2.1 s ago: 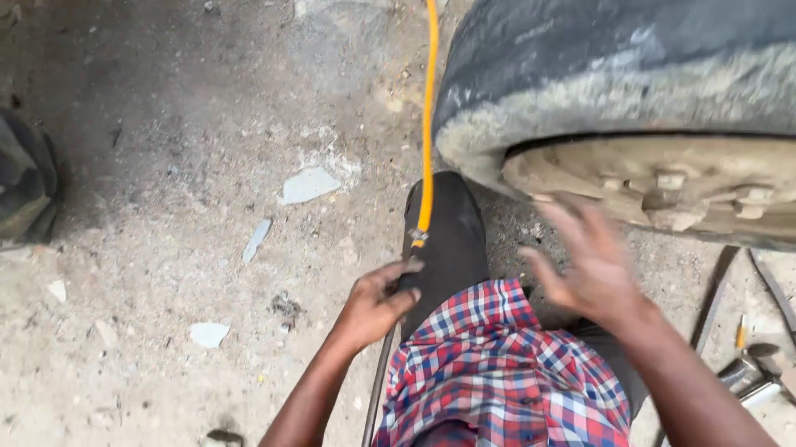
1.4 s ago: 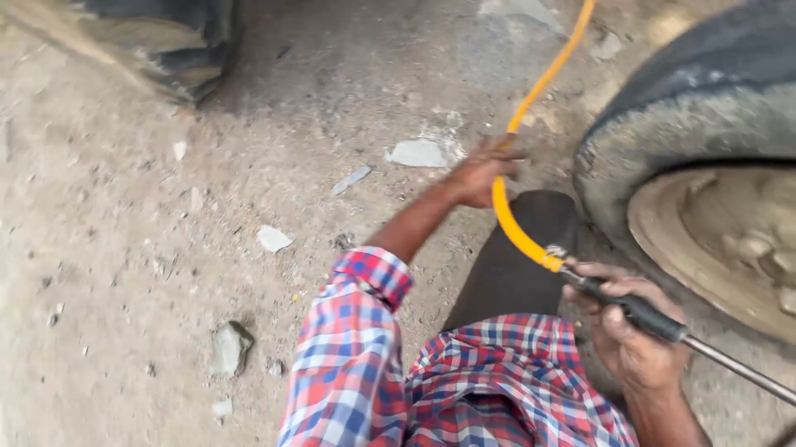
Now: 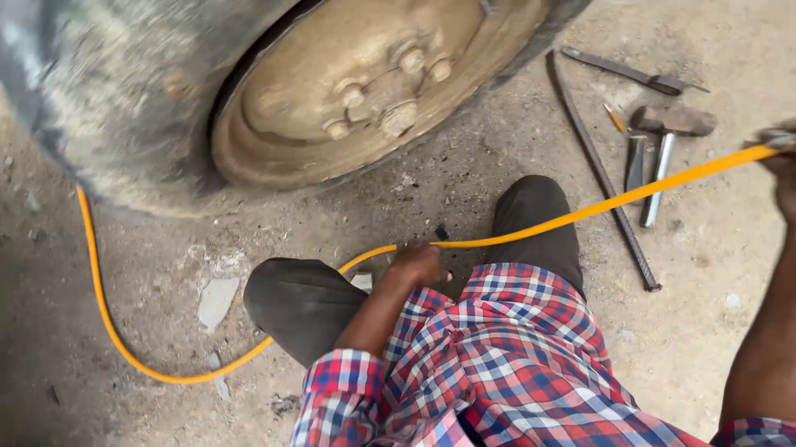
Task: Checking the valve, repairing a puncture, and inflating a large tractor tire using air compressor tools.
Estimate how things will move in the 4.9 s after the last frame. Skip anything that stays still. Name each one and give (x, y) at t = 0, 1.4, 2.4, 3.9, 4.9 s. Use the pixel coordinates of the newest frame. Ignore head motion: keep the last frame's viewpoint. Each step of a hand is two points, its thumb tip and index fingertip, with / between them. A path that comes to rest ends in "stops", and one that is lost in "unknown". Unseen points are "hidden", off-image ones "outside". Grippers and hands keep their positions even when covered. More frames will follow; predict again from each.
orange air hose with metal inflator wand: (781, 143) (549, 96) stops
left hand: (447, 270)/(436, 246) (174, 142)/outside (281, 68)/(331, 51) (291, 64)/(320, 47) (268, 52)/(298, 46)

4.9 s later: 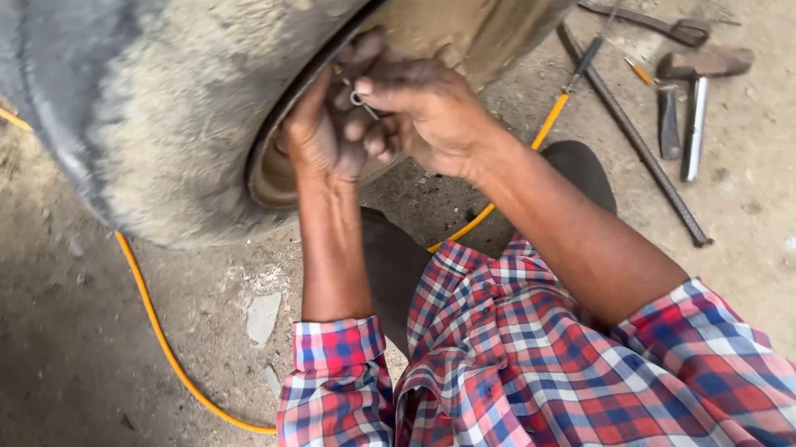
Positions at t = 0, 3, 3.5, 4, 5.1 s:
small valve core tool with amber handle: (639, 72) hidden (633, 148) hidden (428, 260)
right hand: (366, 83)/(353, 94) (695, 104)/(692, 110) (668, 80)/(670, 92) (487, 206)/(507, 210) (306, 113)/(335, 104)

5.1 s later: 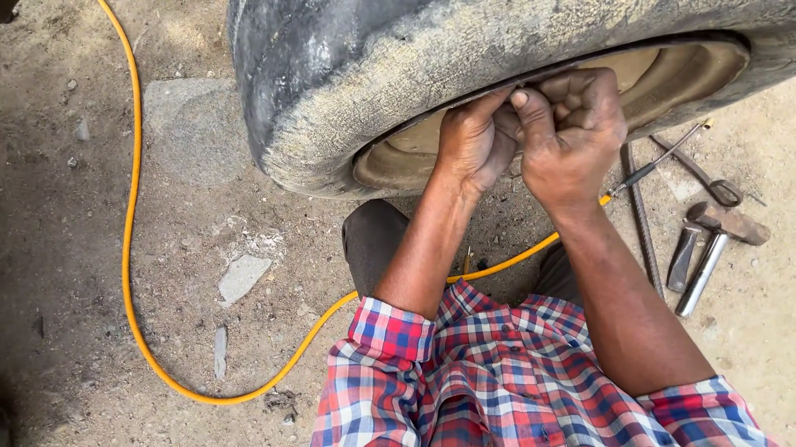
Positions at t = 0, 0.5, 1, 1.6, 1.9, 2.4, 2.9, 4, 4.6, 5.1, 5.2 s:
small valve core tool with amber handle: (468, 262) (468, 262) (468, 262) (501, 234) (508, 230) (561, 201) (506, 165) (508, 151) (508, 145) (525, 144) (521, 138)
left hand: (505, 84)/(516, 73) (507, 86)/(536, 82) (480, 113)/(494, 120) (500, 89)/(529, 85) (486, 93)/(518, 84) (506, 95)/(539, 93) (499, 95)/(535, 91) (505, 101)/(539, 102) (515, 105)/(530, 114) (516, 103)/(535, 96) (516, 103)/(534, 98)
right hand: (525, 89)/(554, 93) (588, 144)/(597, 147) (480, 294)/(483, 291) (489, 255)/(493, 252) (599, 259)/(603, 254) (564, 218)/(577, 202) (525, 171)/(541, 159) (545, 158)/(539, 148) (539, 160)/(539, 144) (553, 149)/(558, 141) (542, 160)/(552, 142)

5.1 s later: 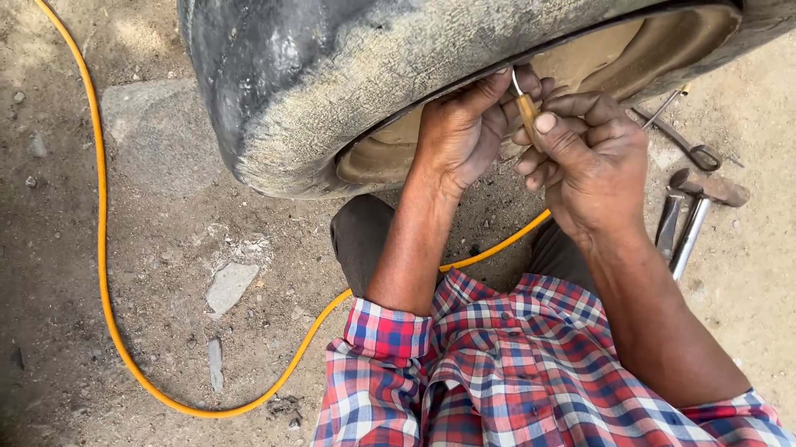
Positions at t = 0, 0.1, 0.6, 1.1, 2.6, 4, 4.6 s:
left hand: (499, 71)/(518, 62) (499, 70)/(517, 64) (503, 72)/(525, 64) (504, 73)/(521, 64) (517, 85)/(517, 70) stops
right hand: (543, 118)/(546, 109) (531, 132)/(540, 112) (552, 126)/(554, 115) (536, 130)/(545, 116) (534, 142)/(537, 153) (516, 142)/(550, 132) (524, 137)/(532, 145)

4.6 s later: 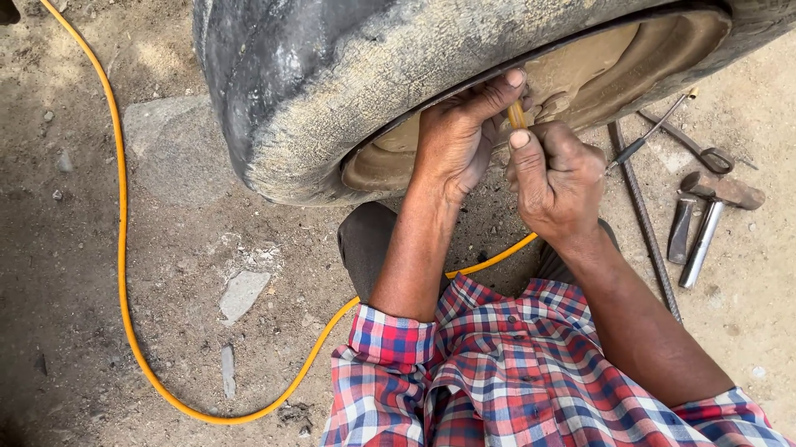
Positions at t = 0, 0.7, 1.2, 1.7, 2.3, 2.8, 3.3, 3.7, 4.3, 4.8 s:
orange air hose with metal inflator wand: (628, 151) (628, 151) (628, 151) (628, 151) (628, 151) (628, 151) (628, 151) (628, 151) (652, 196) (768, 213)
small valve core tool with amber handle: (516, 115) (521, 125) (521, 110) (520, 105) (513, 103) (509, 85) (515, 106) (538, 142) (639, 251) (639, 251)
left hand: (513, 86)/(507, 71) (515, 84)/(508, 72) (500, 79)/(510, 67) (483, 71)/(512, 58) (490, 77)/(510, 65) (491, 71)/(514, 64) (472, 70)/(517, 65) (476, 63)/(489, 61) (451, 148)/(453, 112) (490, 106)/(504, 83)
right hand: (516, 139)/(525, 146) (500, 145)/(535, 135) (526, 128)/(517, 154) (515, 119)/(526, 119) (521, 111)/(509, 121) (521, 93)/(498, 121) (529, 88)/(511, 115) (565, 152)/(546, 168) (628, 206)/(634, 216) (759, 199)/(749, 201)

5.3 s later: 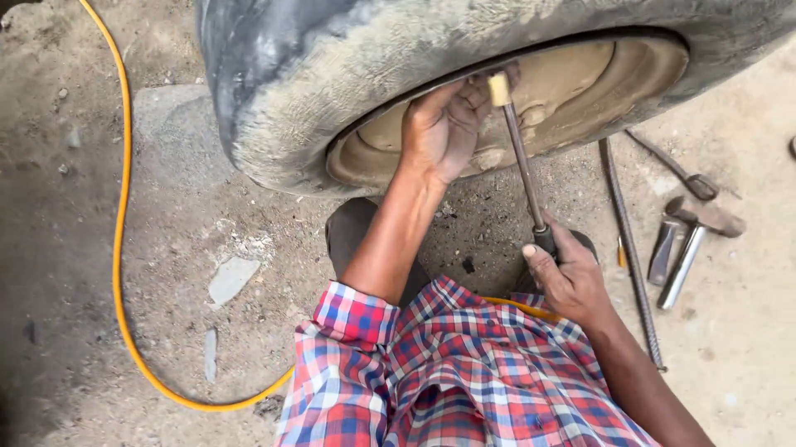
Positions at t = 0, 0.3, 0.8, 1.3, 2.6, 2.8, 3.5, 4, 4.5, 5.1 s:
left hand: (460, 73)/(486, 65) (454, 79)/(481, 78) (466, 85)/(487, 83) (470, 90)/(489, 91) (481, 79)/(496, 78) (482, 81)/(501, 82) (473, 82)/(488, 80) (472, 80)/(491, 81) (473, 81)/(494, 83) (475, 84)/(496, 86)
right hand: (530, 253)/(537, 214) (520, 247)/(528, 213) (527, 235)/(508, 232) (524, 235)/(506, 235) (530, 221)/(513, 227) (530, 223)/(511, 228) (531, 225)/(512, 232) (528, 225)/(511, 232) (529, 226)/(511, 232) (541, 223)/(518, 238)

